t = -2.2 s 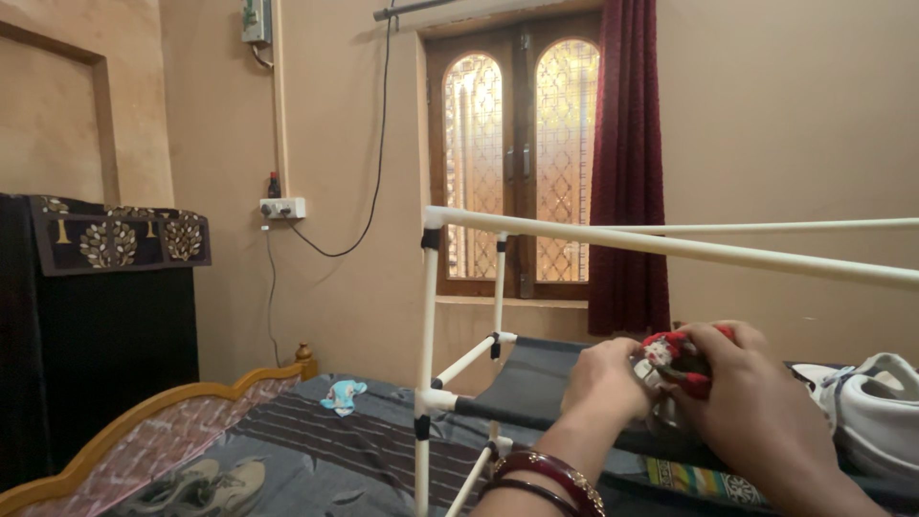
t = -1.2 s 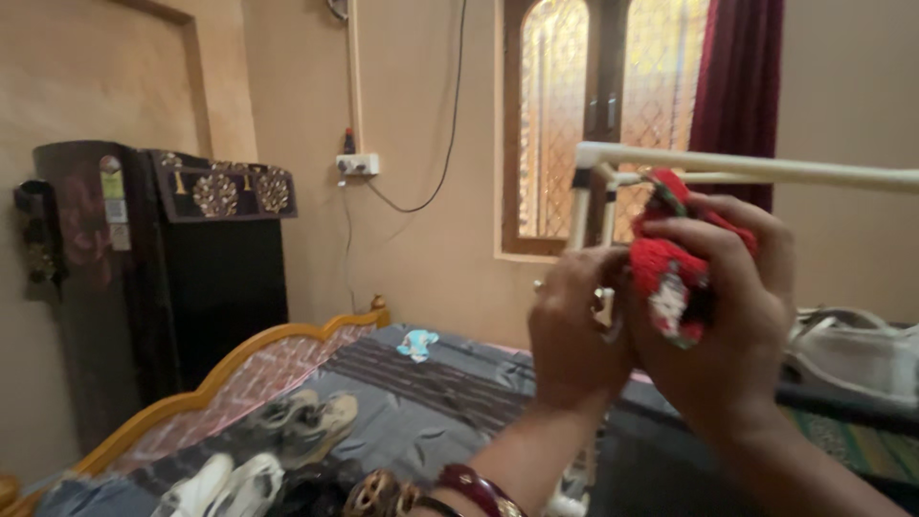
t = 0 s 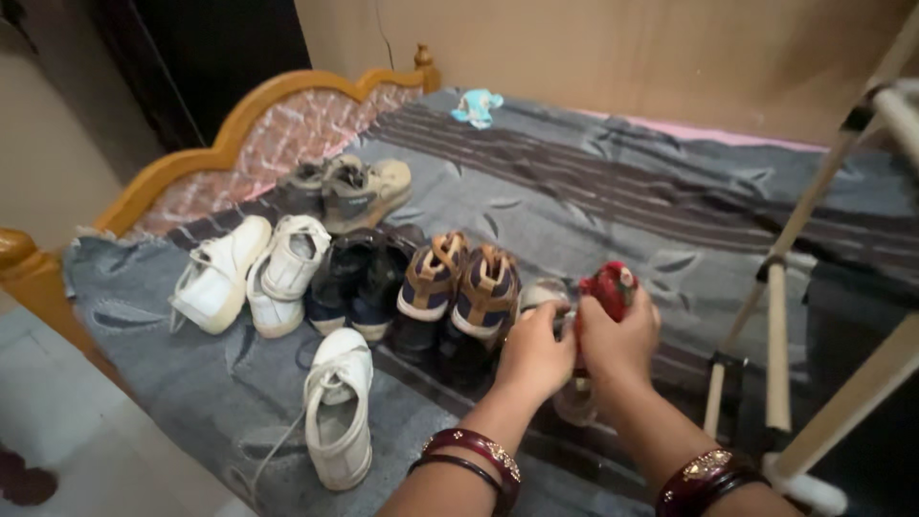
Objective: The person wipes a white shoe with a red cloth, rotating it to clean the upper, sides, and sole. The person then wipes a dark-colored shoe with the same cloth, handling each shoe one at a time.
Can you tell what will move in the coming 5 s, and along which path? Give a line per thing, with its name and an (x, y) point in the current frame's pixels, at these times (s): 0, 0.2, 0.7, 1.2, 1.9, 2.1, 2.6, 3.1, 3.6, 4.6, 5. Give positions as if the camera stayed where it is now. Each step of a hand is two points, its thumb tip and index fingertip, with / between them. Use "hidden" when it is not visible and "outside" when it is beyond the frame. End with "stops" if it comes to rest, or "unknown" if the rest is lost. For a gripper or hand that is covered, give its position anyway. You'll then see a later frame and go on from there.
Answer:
red patterned cloth: (609, 289) (599, 333) (616, 363) (643, 321) (616, 379) (572, 380) hidden hidden hidden hidden hidden
beige strap sandal with dark sole: (577, 385) (577, 385) (577, 385) (581, 266) hidden hidden hidden hidden hidden hidden hidden
left hand: (570, 324)/(564, 309) (563, 357)/(577, 328) (577, 371)/(599, 338) (609, 299)/(559, 254) (425, 335)/(447, 284) (356, 420)/(419, 336) outside unknown
right hand: (588, 297)/(620, 283) (573, 345)/(619, 328) (574, 383)/(601, 361) (581, 334)/(622, 308) (566, 343)/(537, 337) (521, 392)/(512, 354) unknown

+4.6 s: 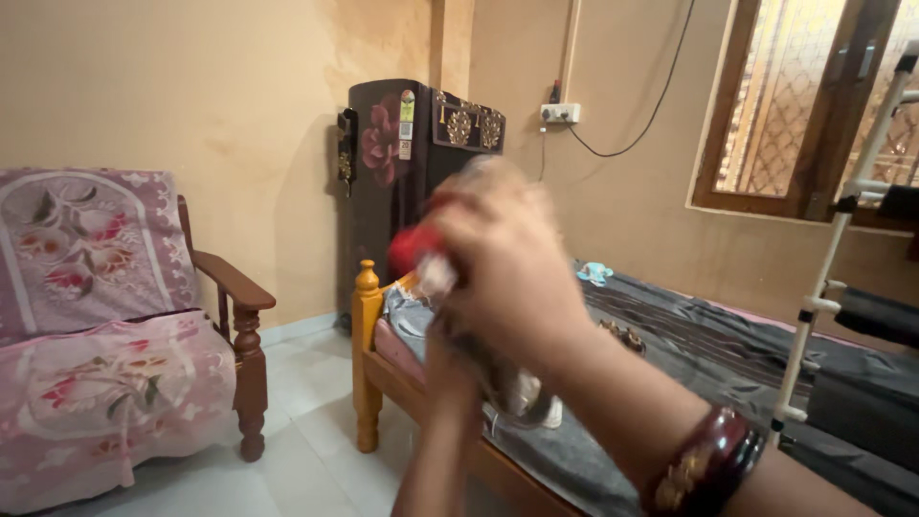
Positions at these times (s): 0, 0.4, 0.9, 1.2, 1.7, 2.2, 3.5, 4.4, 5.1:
red patterned cloth: (422, 256) (412, 346) (460, 279) (488, 231) (530, 228) (511, 245) (464, 325) (582, 328) (574, 229)
beige strap sandal with dark sole: (510, 373) (483, 231) (492, 349) (554, 351) (555, 348) (525, 360) (472, 259) (524, 272) (552, 343)
left hand: (475, 329)/(478, 313) (391, 313)/(451, 270) (465, 316)/(460, 279) (522, 323)/(540, 319) (506, 316)/(523, 303) (494, 315)/(522, 312) (459, 320)/(495, 305) (510, 284)/(502, 254) (532, 328)/(512, 277)
right hand: (429, 270)/(424, 220) (429, 349)/(428, 326) (461, 327)/(451, 300) (478, 218)/(502, 206) (528, 225)/(547, 204) (517, 247)/(515, 218) (449, 368)/(437, 337) (584, 344)/(588, 318) (556, 220)/(545, 193)

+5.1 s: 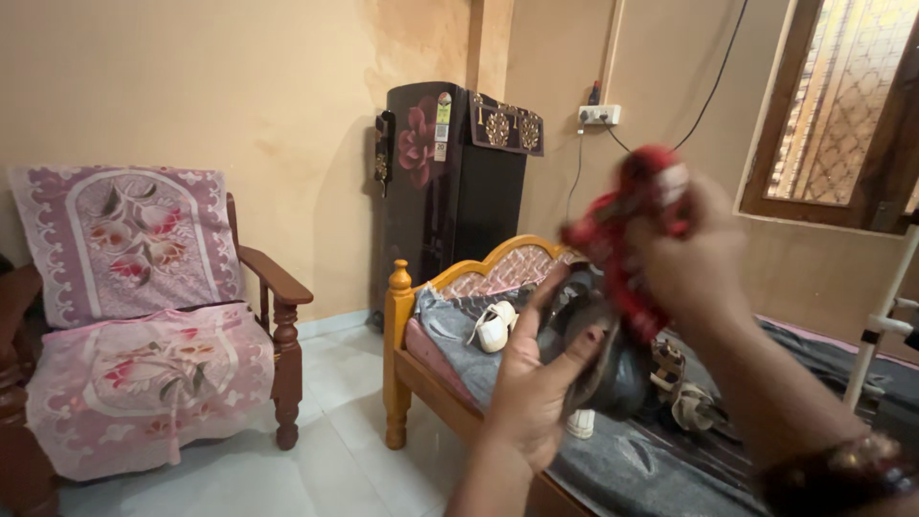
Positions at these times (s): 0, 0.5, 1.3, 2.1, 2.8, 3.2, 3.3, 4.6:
red patterned cloth: (632, 230) (652, 231) (521, 352) (591, 204) (515, 257) (622, 327) (608, 330) (575, 241)
beige strap sandal with dark sole: (600, 348) (590, 343) (585, 275) (596, 349) (560, 342) (556, 291) (549, 283) (603, 421)
left hand: (582, 331)/(560, 277) (569, 330)/(562, 278) (601, 348)/(604, 318) (550, 324)/(571, 317) (520, 312)/(549, 301) (514, 309)/(542, 303) (509, 309)/(538, 304) (579, 326)/(600, 308)
right hand: (613, 220)/(602, 192) (656, 220)/(663, 195) (538, 393)/(534, 327) (589, 232)/(601, 200) (561, 322)/(558, 280) (592, 330)/(601, 308) (579, 336)/(591, 309) (577, 282)/(582, 234)

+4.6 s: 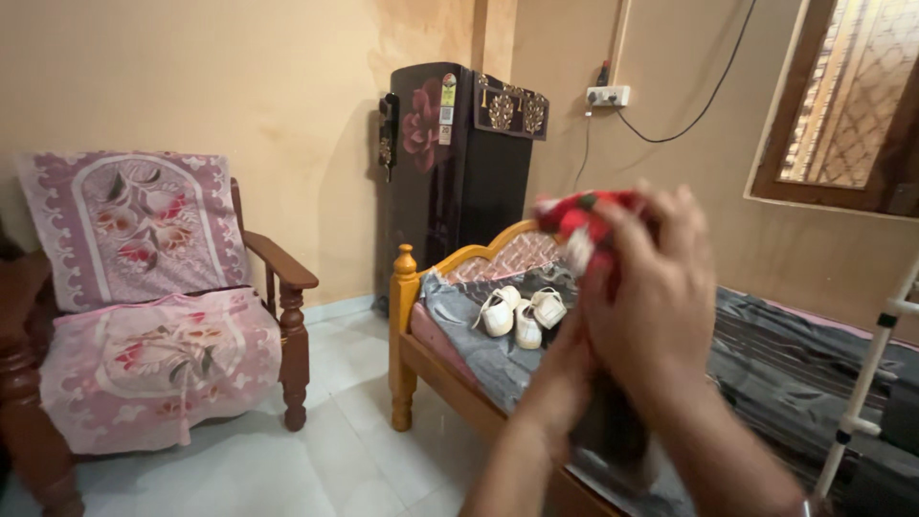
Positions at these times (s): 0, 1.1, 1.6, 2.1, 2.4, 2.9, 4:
red patterned cloth: (589, 227) (492, 409) (571, 268) (653, 246) (541, 281) (536, 297) (564, 360)
beige strap sandal with dark sole: (615, 409) (544, 314) (561, 391) (612, 361) (596, 247) (616, 266) (494, 289)
left hand: (591, 314)/(612, 296) (510, 287)/(521, 265) (544, 311)/(592, 313) (561, 314)/(590, 317) (586, 342)/(594, 319) (572, 324)/(598, 316) (459, 302)/(484, 291)
right hand: (590, 269)/(596, 220) (531, 455)/(521, 432) (582, 338)/(575, 273) (647, 261)/(662, 232) (551, 345)/(536, 304) (576, 329)/(552, 304) (542, 387)/(554, 342)

